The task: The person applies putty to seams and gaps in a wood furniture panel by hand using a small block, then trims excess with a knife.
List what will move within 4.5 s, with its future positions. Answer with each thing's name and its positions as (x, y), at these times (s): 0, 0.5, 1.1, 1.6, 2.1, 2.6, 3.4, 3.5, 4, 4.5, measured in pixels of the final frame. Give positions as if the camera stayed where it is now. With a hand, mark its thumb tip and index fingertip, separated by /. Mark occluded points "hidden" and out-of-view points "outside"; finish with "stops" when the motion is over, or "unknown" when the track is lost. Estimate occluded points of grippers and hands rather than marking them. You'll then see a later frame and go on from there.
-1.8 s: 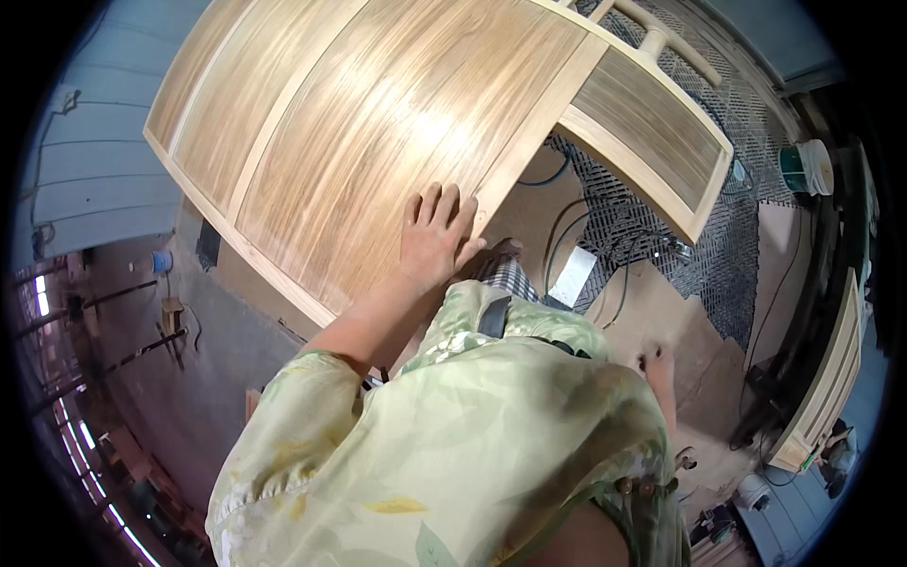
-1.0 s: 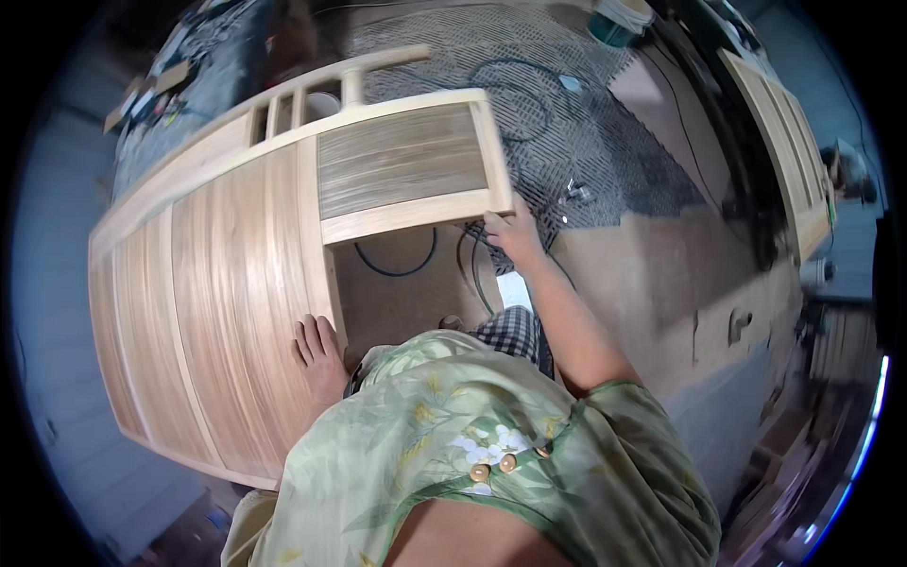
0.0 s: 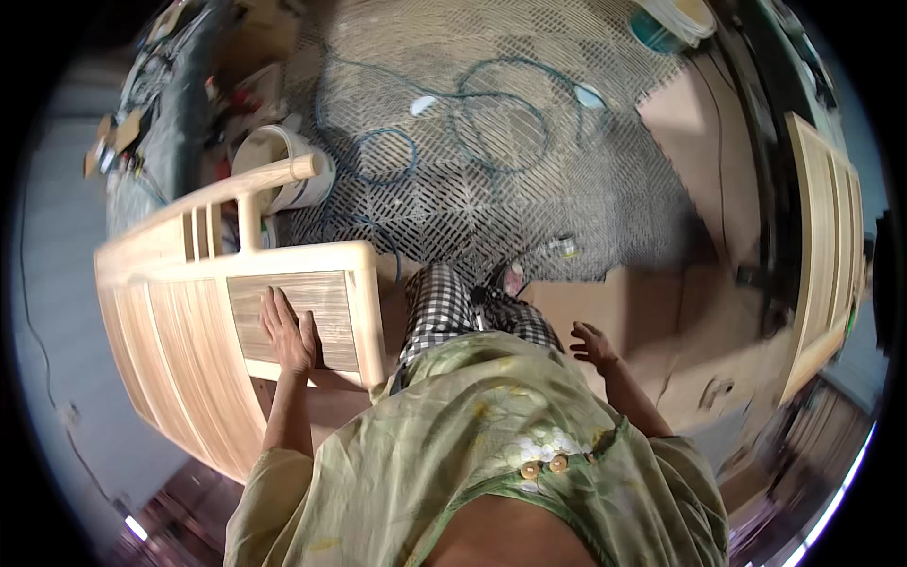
blue air hose: (461, 95) (461, 95) (461, 95) (461, 95) (461, 95) (461, 95) (291, 92) (327, 74) (291, 112) (247, 138)
left hand: (304, 313)/(274, 291) (300, 284)/(268, 289) (295, 196)/(263, 210) (297, 221)/(269, 238) (268, 202)/(277, 228) (256, 169)/(252, 198) (308, 86)/(311, 89) (365, 63)/(371, 65) (392, 46)/(405, 43) (279, 109)/(290, 122)
right hand: (575, 322)/(575, 323) (533, 197)/(538, 202) (485, 71)/(496, 69) (428, 14)/(431, 23) (254, 70)/(260, 72) (164, 176)/(153, 195) (185, 95)/(192, 97) (188, 94)/(195, 96) (195, 108)/(193, 131) (215, 58)/(219, 58)

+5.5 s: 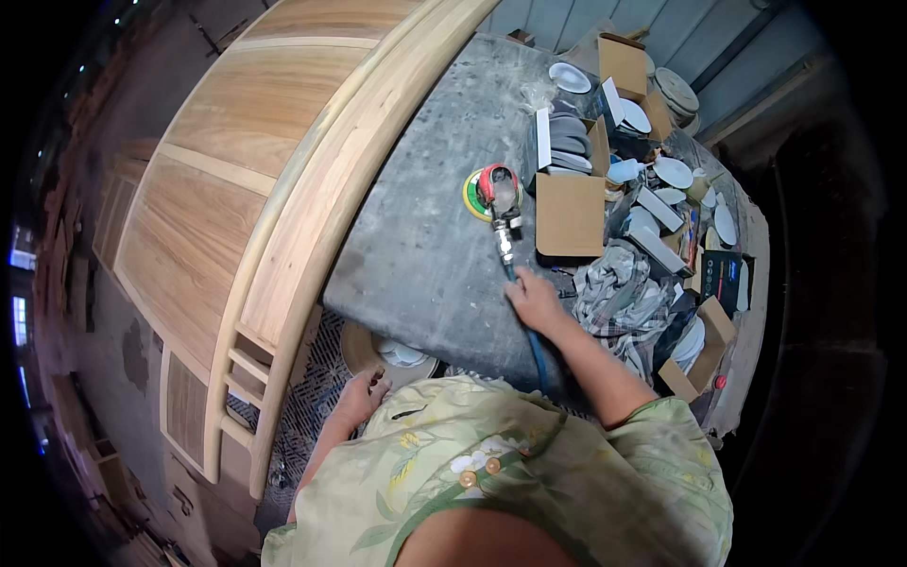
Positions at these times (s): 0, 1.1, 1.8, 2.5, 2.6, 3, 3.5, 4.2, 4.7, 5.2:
clear plastic bag of putty: (537, 96) (537, 96) (537, 96) (537, 96) (537, 96) (514, 105) (430, 220) (327, 514) outside outside
small metal scraper blade: hidden hidden (570, 31) hidden hidden hidden hidden hidden (300, 511) (254, 506)
blue air hose: (534, 347) hidden (498, 297) stops
left hand: (388, 384)/(381, 373) (427, 259)/(413, 231) (441, 251)/(426, 223) (503, 145)/(495, 130) (508, 138)/(501, 123) (523, 126)/(524, 122) (438, 235)/(431, 226) (345, 505)/(328, 465) outside/(304, 549) outside/(264, 552)
right hand: (505, 286)/(514, 278) (583, 101)/(588, 97) (580, 40)/(578, 47) (569, 340)/(578, 350) (568, 343)/(575, 348) (562, 356)/(567, 365) (550, 306)/(563, 321) (381, 392)/(399, 398) (301, 511)/(311, 511) (260, 509)/(262, 508)

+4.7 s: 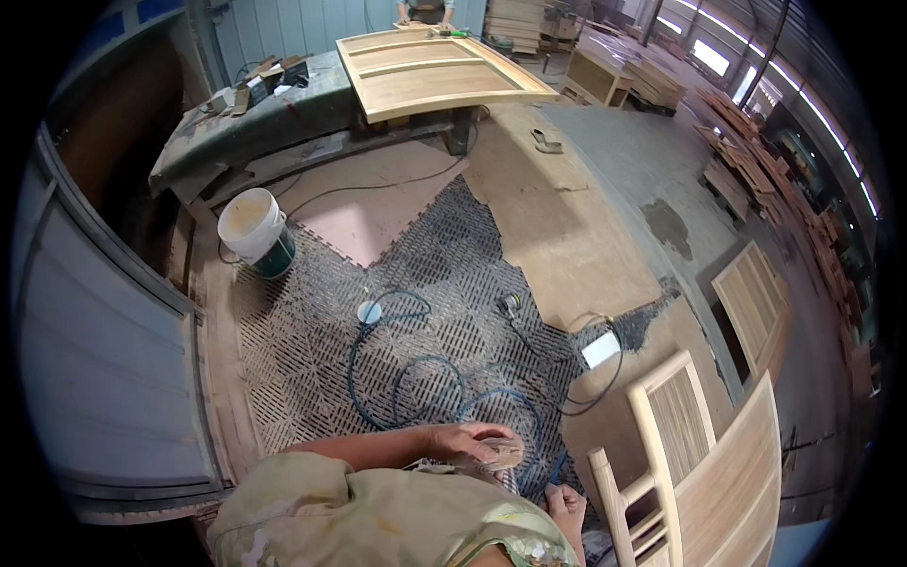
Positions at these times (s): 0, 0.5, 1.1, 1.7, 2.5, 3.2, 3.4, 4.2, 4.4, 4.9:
clear plastic bag of putty: (497, 454) (535, 335) (603, 217) (654, 176) (727, 212) (773, 253) (778, 263) (804, 338) (810, 358) (814, 401)
small metal scraper blade: (553, 489) (572, 381) (612, 332) (660, 215) (707, 283) (765, 276) (769, 285) (791, 360) (797, 371) (804, 408)
left hand: (493, 460)/(520, 448) (530, 353)/(540, 353) (582, 232)/(585, 239) (646, 201)/(647, 201) (714, 229)/(717, 234) (759, 265)/(768, 272) (762, 274)/(771, 280) (789, 347)/(790, 350) (795, 366)/(797, 369) (800, 406)/(802, 411)
right hand: (550, 487)/(546, 505) (563, 382)/(564, 391) (614, 324)/(611, 337) (657, 213)/(656, 217) (707, 281)/(706, 284) (762, 268)/(760, 269) (766, 278)/(765, 279) (790, 355)/(789, 356) (798, 368)/(795, 369) (804, 407)/(803, 404)

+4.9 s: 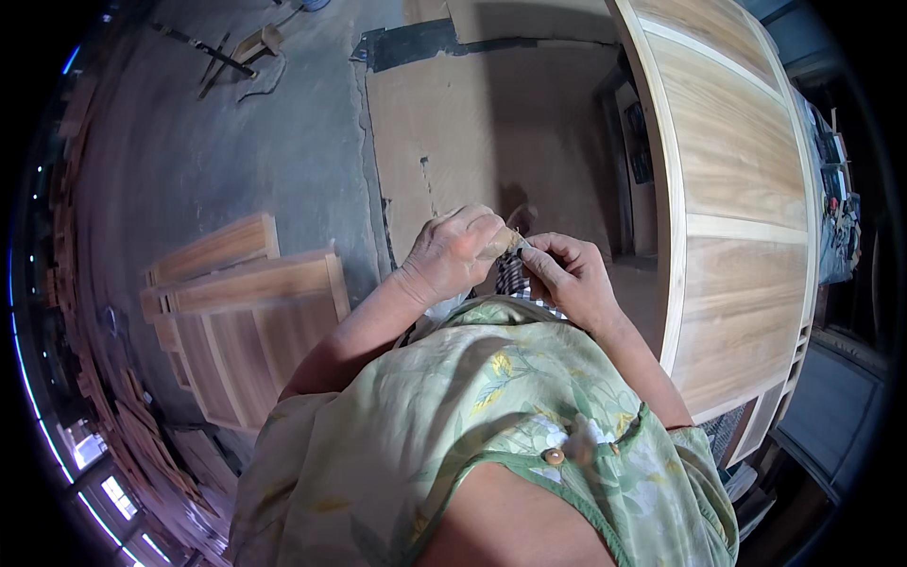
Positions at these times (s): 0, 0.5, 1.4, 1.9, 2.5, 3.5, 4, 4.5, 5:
clear plastic bag of putty: (495, 244) (423, 46) outside outside outside outside outside outside outside
small metal scraper blade: (519, 245) (532, 76) outside outside outside outside outside stops
left hand: (490, 247)/(499, 227) (501, 81)/(534, 59) outside outside outside outside outside outside outside
right hand: (527, 253)/(525, 269) (534, 69)/(541, 90) outside outside outside outside outside outside outside

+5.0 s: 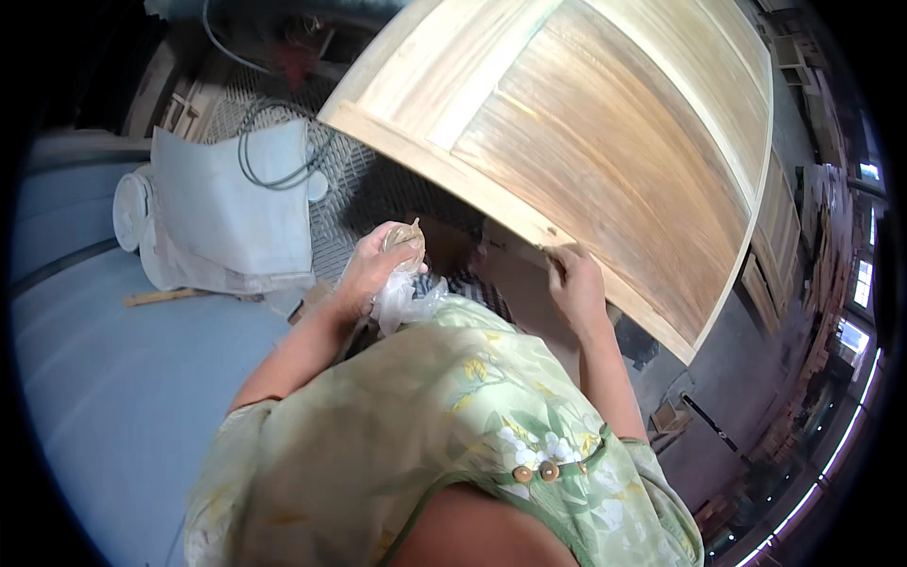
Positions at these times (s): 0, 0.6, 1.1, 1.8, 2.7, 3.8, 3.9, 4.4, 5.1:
clear plastic bag of putty: (402, 248) (346, 160) outside stops
small metal scraper blade: (547, 251) (516, 153) (534, 144) (517, 144) (529, 102) (523, 139) (523, 129) (488, 78) (436, 64)
left hand: (415, 242)/(416, 237) (356, 114)/(374, 122) (439, 36)/(452, 19) (478, 134)/(494, 104) (438, 120)/(451, 91) (450, 117)/(459, 98) (419, 74)/(422, 56) outside outside
right hand: (554, 263)/(549, 251) (528, 162)/(521, 155) (539, 151)/(539, 143) (517, 151)/(518, 152) (527, 106)/(529, 114) (537, 126)/(534, 134) (536, 117)/(531, 126) (489, 81)/(486, 90) (432, 72)/(433, 82)

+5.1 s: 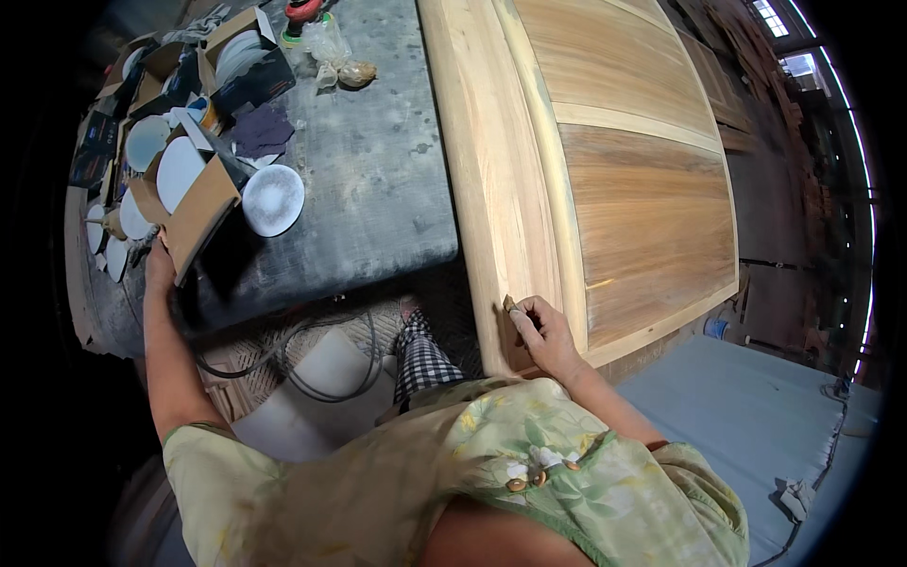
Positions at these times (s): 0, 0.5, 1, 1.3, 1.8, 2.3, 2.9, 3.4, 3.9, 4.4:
small metal scraper blade: (510, 305) (523, 315) (583, 338) (599, 364) (594, 402) (604, 407) (601, 386) (567, 393) (586, 333) (593, 311)
orange air blow gun with gray hose: (162, 238) (78, 317) (555, 269) (654, 190) (673, 276) (673, 360) (705, 231) outside outside outside
left hand: (179, 231)/(174, 229) (113, 322)/(95, 325) (467, 240)/(401, 241) (586, 154)/(510, 138) (591, 255)/(532, 212) (564, 298)/(503, 260) (667, 202)/(613, 173) outside outside outside
right hand: (518, 319)/(520, 321) (529, 324)/(527, 326) (584, 349)/(582, 349) (597, 371)/(594, 373) (594, 405)/(590, 404) (602, 411)/(599, 410) (598, 391)/(593, 390) (574, 400)/(568, 405) (595, 334)/(592, 341) (595, 316)/(591, 323)

